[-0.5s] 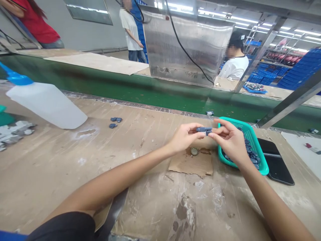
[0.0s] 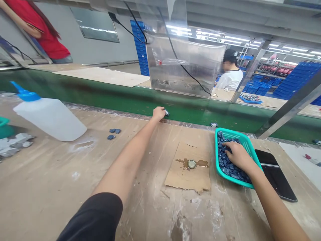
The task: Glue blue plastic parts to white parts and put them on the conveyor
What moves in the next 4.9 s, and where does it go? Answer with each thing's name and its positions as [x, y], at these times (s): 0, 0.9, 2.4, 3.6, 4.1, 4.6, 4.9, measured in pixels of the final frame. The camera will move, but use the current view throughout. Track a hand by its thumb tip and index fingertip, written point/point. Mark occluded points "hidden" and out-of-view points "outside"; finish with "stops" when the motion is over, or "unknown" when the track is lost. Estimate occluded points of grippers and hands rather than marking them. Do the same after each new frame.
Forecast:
white and blue plastic part: [166, 112] [214, 119] stops
white and blue plastic part: hidden [123, 105] [123, 105] [123, 105] [123, 105] [140, 98] [145, 102]
left hand: [166, 112]/[168, 110] [152, 122]/[158, 117] [149, 123]/[156, 121] [149, 123]/[156, 121] [138, 113]/[133, 101] [141, 105]/[139, 106] [147, 106]/[149, 104]
right hand: [226, 150]/[221, 145] [227, 149]/[222, 148] [224, 150]/[222, 148] [227, 143]/[223, 143] [226, 145]/[222, 146] [229, 146]/[224, 144] [227, 144]/[222, 143]

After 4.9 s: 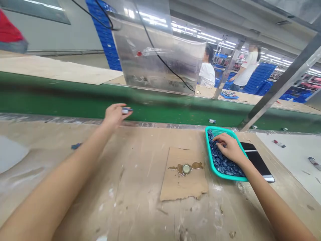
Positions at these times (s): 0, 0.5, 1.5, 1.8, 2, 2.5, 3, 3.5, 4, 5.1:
white and blue plastic part: [126, 110] [162, 145] [185, 157] [187, 158] [188, 159] [187, 146] [233, 131] stops
white and blue plastic part: hidden hidden [18, 140] [18, 140] [18, 140] [18, 140] [18, 140] [18, 140] hidden [166, 167]
small blue plastic piece: hidden [189, 166] [195, 152] [193, 154] [194, 155] [186, 141] hidden hidden hidden hidden
left hand: [126, 109]/[128, 106] [169, 139]/[169, 130] [190, 158]/[188, 150] [190, 159]/[189, 152] [191, 159]/[190, 152] [184, 142]/[184, 135] [153, 121]/[150, 111] [99, 119]/[89, 106] [86, 121]/[89, 121] [176, 155]/[177, 150]
right hand: [218, 142]/[213, 141] [192, 167]/[188, 162] [197, 154]/[204, 141] [195, 157]/[203, 144] [194, 158]/[202, 148] [195, 153]/[196, 140] [194, 156]/[191, 152] [212, 145]/[209, 133] [212, 144]/[209, 142] [191, 167]/[187, 165]

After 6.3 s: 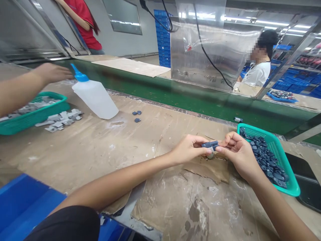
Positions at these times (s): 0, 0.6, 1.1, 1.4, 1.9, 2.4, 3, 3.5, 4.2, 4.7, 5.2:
white and blue plastic part: [210, 145] [192, 106] [204, 104] stops
white and blue plastic part: hidden [128, 83] [128, 83] [128, 83] [128, 83] [128, 83] [139, 86] [148, 87] [193, 126] [203, 138] [208, 141]
small blue plastic piece: hidden hidden hidden hidden hidden hidden hidden hidden [212, 152] [217, 141] [215, 143]
left hand: [213, 154]/[215, 149] [191, 111]/[191, 109] [184, 108]/[185, 100] [184, 111]/[188, 103] [185, 111]/[191, 108] [185, 111]/[189, 107] [148, 97]/[141, 88] [153, 92]/[154, 93] [204, 132]/[208, 124] [210, 147]/[209, 137] [211, 150]/[212, 143]
right hand: [216, 148]/[228, 145] [246, 144]/[239, 142] [243, 147]/[239, 144] [245, 147]/[238, 145] [245, 147]/[240, 145] [244, 146]/[239, 143] [246, 146]/[244, 145] [245, 145]/[241, 140] [217, 154]/[213, 153] [220, 142]/[228, 137] [217, 145]/[225, 142]

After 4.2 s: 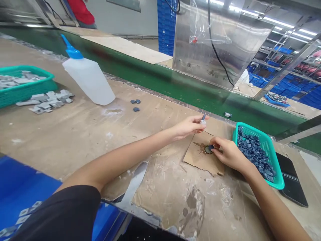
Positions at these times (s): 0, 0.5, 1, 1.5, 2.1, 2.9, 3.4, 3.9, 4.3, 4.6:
white and blue plastic part: [203, 120] [209, 133] [212, 137] [217, 148] [197, 101] [254, 115] stops
small blue plastic piece: [211, 147] [219, 137] [216, 139] [225, 151] [189, 103] hidden hidden hidden hidden hidden
left hand: [207, 127]/[210, 120] [210, 142]/[211, 133] [211, 145]/[213, 139] [217, 153]/[223, 147] [187, 105]/[189, 101] [184, 103]/[188, 102] [182, 104]/[189, 105] stops
right hand: [215, 149]/[212, 148] [222, 138]/[229, 134] [219, 141]/[227, 139] [234, 152]/[220, 140] [246, 144]/[239, 143] [241, 139]/[239, 142] [239, 142]/[236, 142] stops

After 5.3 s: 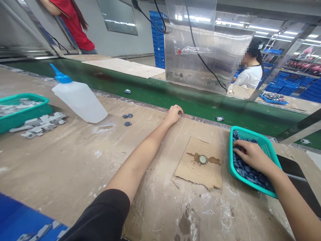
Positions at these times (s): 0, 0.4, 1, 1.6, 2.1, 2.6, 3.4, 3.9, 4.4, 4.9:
white and blue plastic part: [127, 91] [127, 91] [127, 91] [127, 91] [149, 89] [145, 107] [189, 135] [204, 143] [205, 143] [209, 141]
small blue plastic piece: hidden hidden hidden hidden hidden hidden [205, 157] [214, 142] [212, 143] [215, 142]
left hand: [175, 115]/[183, 114] [175, 115]/[183, 115] [175, 115]/[183, 115] [159, 105]/[160, 95] [155, 98]/[157, 98] [181, 105]/[177, 111] [199, 138]/[200, 129] [207, 148]/[210, 142] [210, 149]/[209, 144] [214, 147]/[214, 140]
right hand: [235, 148]/[232, 149] [235, 149]/[232, 149] [235, 149]/[232, 149] [240, 143]/[232, 142] [237, 142]/[231, 145] unknown

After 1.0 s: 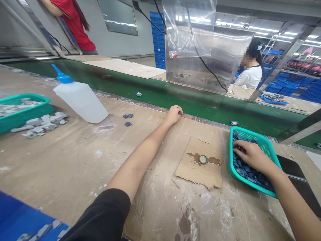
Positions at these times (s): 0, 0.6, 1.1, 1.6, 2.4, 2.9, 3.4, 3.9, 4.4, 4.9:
white and blue plastic part: [139, 94] [139, 94] [149, 87] [145, 107] [190, 135] [204, 143] [205, 143] [209, 142] [189, 110] [196, 115]
small blue plastic piece: hidden hidden hidden hidden [205, 157] [214, 142] [212, 144] [215, 143] hidden hidden
left hand: [176, 115]/[183, 116] [159, 106]/[161, 96] [155, 99]/[158, 98] [181, 106]/[177, 111] [199, 138]/[200, 129] [207, 149]/[210, 142] [210, 149]/[210, 144] [214, 147]/[214, 140] [189, 111]/[187, 106] [182, 122]/[180, 115]
right hand: [235, 149]/[232, 149] [240, 143]/[232, 142] [237, 142]/[231, 145] unknown

